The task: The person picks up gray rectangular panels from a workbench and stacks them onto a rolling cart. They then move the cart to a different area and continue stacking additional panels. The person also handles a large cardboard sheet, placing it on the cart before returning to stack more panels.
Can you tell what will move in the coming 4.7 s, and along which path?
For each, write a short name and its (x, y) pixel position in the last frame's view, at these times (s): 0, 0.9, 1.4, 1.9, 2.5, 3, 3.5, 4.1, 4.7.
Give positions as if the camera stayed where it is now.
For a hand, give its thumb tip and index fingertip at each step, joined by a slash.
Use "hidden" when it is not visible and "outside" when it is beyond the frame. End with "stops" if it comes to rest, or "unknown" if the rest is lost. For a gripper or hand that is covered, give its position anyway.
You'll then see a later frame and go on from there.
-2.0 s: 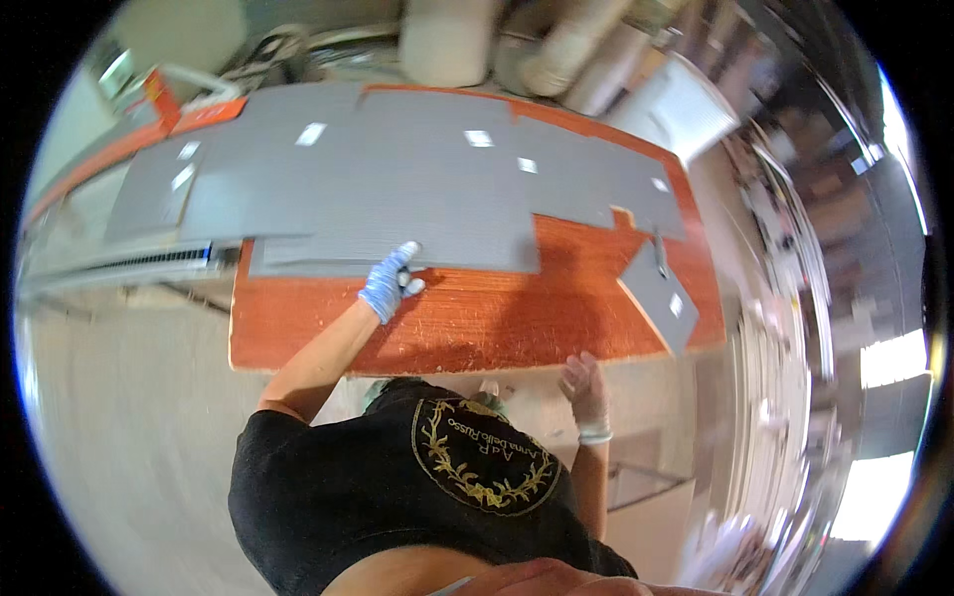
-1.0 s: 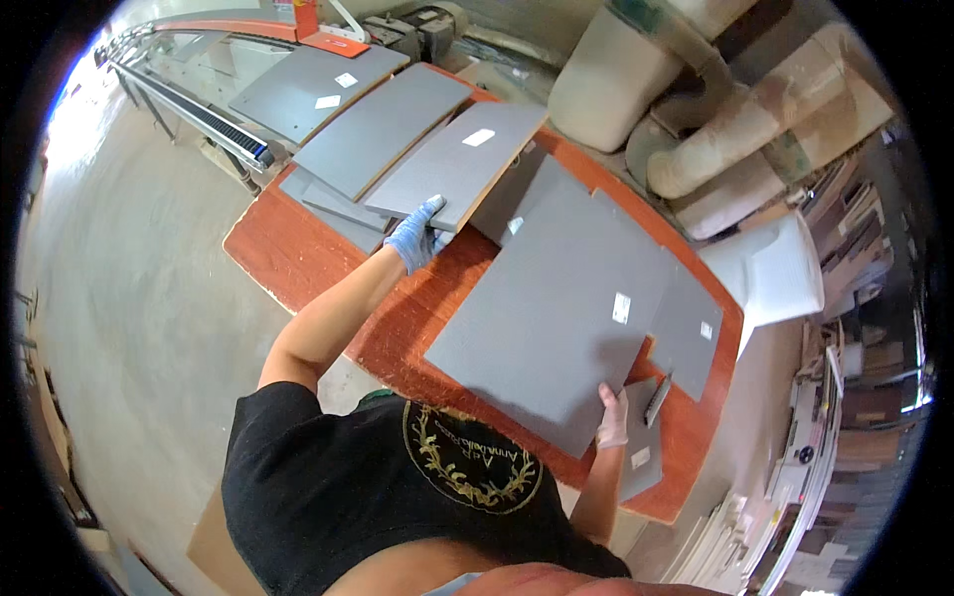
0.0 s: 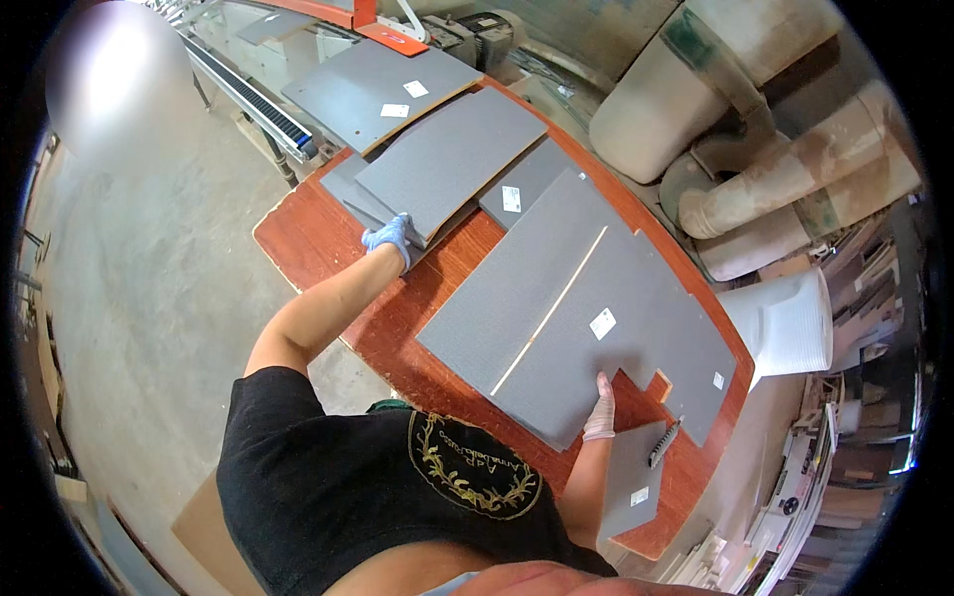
large gray panel with label: (507, 291) (514, 365) (485, 426) (445, 520) (311, 483) (288, 466) hidden hidden hidden
narrow gray panel with label: (574, 335) (599, 327) (594, 413) (472, 539) (310, 562) hidden hidden hidden hidden
plain gray panel: (452, 161) (576, 278) (593, 407) outside (253, 538) (236, 515) (288, 345) stops
gray drilled panel with two labels: (380, 92) (380, 92) (380, 92) (380, 92) (380, 92) (419, 144) (431, 165) (434, 152) (434, 152)
notched gray drilled panel: (276, 25) (276, 25) (276, 25) (276, 25) (276, 25) (276, 25) (276, 25) (364, 48) (371, 34)
left hand: (408, 211)/(371, 228) (521, 357)/(518, 374) (451, 403)/(442, 379) (369, 555)/(357, 521) (288, 558)/(263, 557) (262, 496)/(247, 496) (311, 191)/(314, 187) (371, 80)/(375, 85) (387, 79)/(387, 85)
right hand: (602, 374)/(594, 365) (621, 351)/(602, 338) (561, 398)/(545, 382) (548, 443)/(520, 422) (369, 517)/(366, 510) (440, 207)/(452, 205) (502, 232)/(505, 226) (488, 185)/(517, 174) (433, 91)/(460, 78)

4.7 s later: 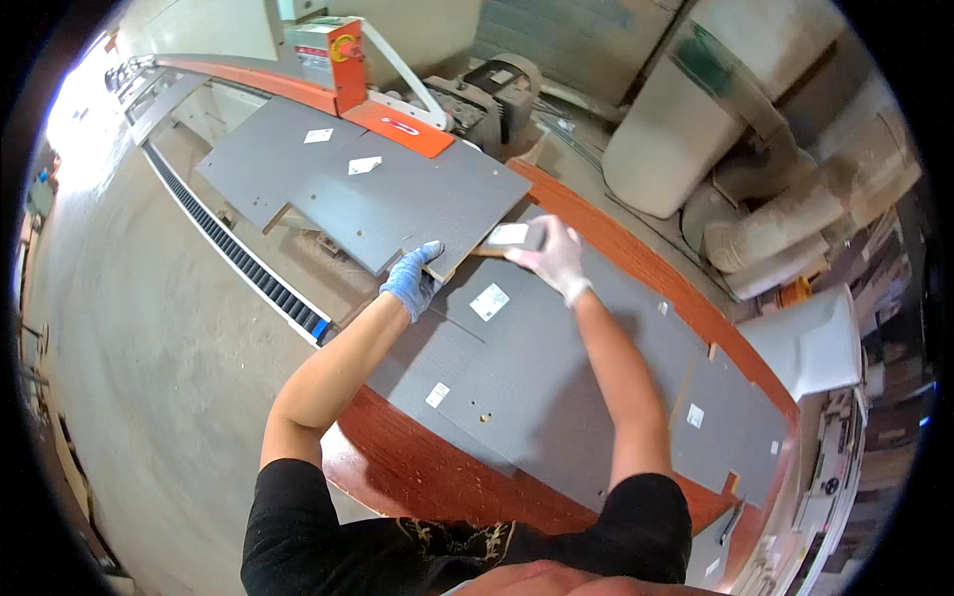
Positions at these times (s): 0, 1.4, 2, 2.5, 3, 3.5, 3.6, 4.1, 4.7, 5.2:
gray drilled panel with two labels: (544, 395) (640, 443) (635, 548) outside outside hidden hidden hidden hidden hidden
notched gray drilled panel: (417, 201) (569, 386) (517, 542) (508, 549) outside hidden hidden hidden hidden hidden
narrow gray strip with stickers: (511, 237) (624, 370) (548, 518) (547, 543) outside hidden hidden hidden hidden hidden
large notched gray panel: (273, 156) (273, 156) (273, 156) (273, 156) (273, 156) (273, 156) (273, 156) (273, 156) (273, 156) (311, 595)
large gray panel with corner label: (167, 104) (167, 104) (167, 104) (167, 104) (167, 104) (167, 104) (167, 104) (167, 104) (167, 104) (248, 570)
left hand: (438, 243)/(437, 245) (536, 472)/(512, 458) outside/(468, 584) outside outside unknown
right hand: (510, 257)/(539, 224) (645, 461)/(635, 447) (659, 511)/(665, 489) (617, 553)/(605, 533) outside unknown

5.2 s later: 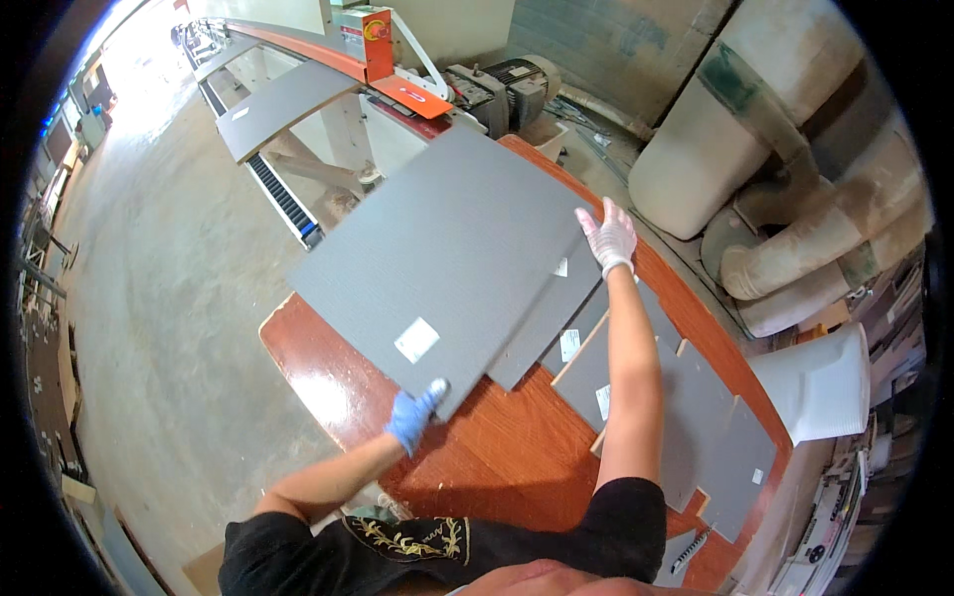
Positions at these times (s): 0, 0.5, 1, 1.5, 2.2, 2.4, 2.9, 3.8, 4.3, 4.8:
large notched gray panel: (544, 313) (355, 250) (241, 370) (202, 475) (231, 515) (201, 552) hidden hidden hidden hidden
large gray panel with corner label: (443, 261) (433, 289) (289, 463) (254, 566) outside outside hidden hidden hidden outside
left hand: (446, 382)/(436, 380) (382, 358)/(361, 347) (250, 512)/(264, 503) (224, 554)/(232, 539) (227, 581)/(239, 574) outside unknown
right hand: (581, 216)/(608, 199) (530, 213)/(554, 206) (392, 407)/(423, 360) (340, 496)/(363, 464) (325, 558)/(325, 549) (286, 580)/(293, 568) outside outside outside (430, 313)/(455, 278)

